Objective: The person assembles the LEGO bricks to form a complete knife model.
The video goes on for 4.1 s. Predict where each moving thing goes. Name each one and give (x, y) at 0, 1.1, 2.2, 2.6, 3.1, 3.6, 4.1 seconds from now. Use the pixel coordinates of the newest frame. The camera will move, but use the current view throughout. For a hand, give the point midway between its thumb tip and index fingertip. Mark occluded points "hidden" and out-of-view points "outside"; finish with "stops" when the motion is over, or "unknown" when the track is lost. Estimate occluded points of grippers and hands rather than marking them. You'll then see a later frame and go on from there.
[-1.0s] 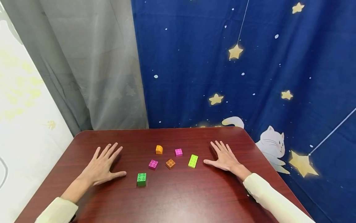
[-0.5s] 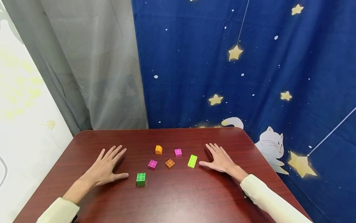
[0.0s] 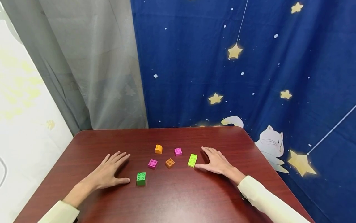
dark green square brick: (141, 178) (141, 178) (143, 177) (144, 176) (148, 176) (152, 177) (154, 175)
lime green long brick: (192, 160) (192, 160) (192, 162) (192, 162) (191, 163) (188, 163) (179, 165)
left hand: (126, 168) (136, 176) (141, 178) (141, 179) (145, 179) (149, 179) (151, 178)
right hand: (196, 157) (190, 161) (188, 163) (188, 163) (185, 164) (182, 164) (173, 167)

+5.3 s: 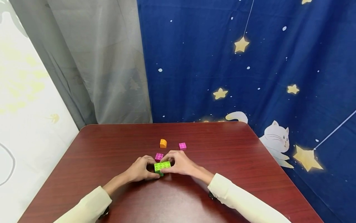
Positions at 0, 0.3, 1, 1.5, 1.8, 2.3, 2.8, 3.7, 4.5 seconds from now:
right hand: (157, 168) (155, 168) (154, 169) (154, 169) (154, 169) (158, 162) (168, 156) (171, 157) (171, 158)

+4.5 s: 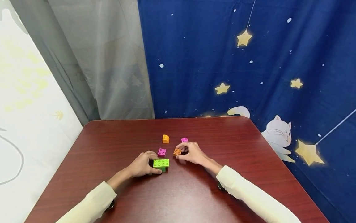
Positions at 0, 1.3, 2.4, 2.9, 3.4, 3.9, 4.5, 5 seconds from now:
brown square brick: (177, 152) (164, 158) (161, 161) stops
right hand: (173, 153) (159, 159) (156, 163) (156, 163) (156, 163) (162, 155) stops

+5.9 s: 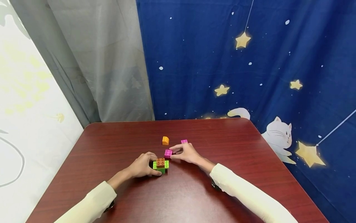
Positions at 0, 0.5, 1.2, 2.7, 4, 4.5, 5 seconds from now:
magenta square brick: (168, 153) (169, 151) (165, 154) (160, 159) stops
right hand: (167, 154) (167, 152) (164, 154) (156, 161) (156, 163) (158, 163) (169, 159)

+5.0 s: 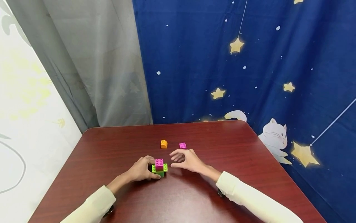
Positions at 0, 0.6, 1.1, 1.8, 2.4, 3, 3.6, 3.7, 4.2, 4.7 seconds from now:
pink square brick: (182, 146) (182, 146) (182, 146) (182, 146) (182, 150) (176, 155) (170, 154) (169, 154) (162, 158) (159, 159)
right hand: (168, 162) (180, 157) (185, 150) (180, 146) (178, 151) (173, 156) (166, 155) (165, 155) (158, 160) (154, 161)

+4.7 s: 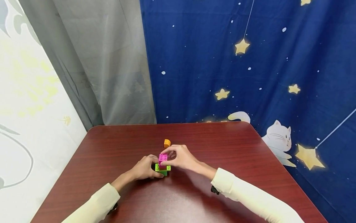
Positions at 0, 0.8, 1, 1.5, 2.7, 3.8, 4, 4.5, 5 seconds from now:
orange curved brick: (167, 143) (167, 143) (167, 143) (167, 143) (167, 143) (167, 144) (169, 146) (172, 151) (170, 151)
right hand: (158, 160) (158, 162) (158, 163) (157, 162) (169, 146) (162, 145) (164, 147) (167, 151) (166, 151)

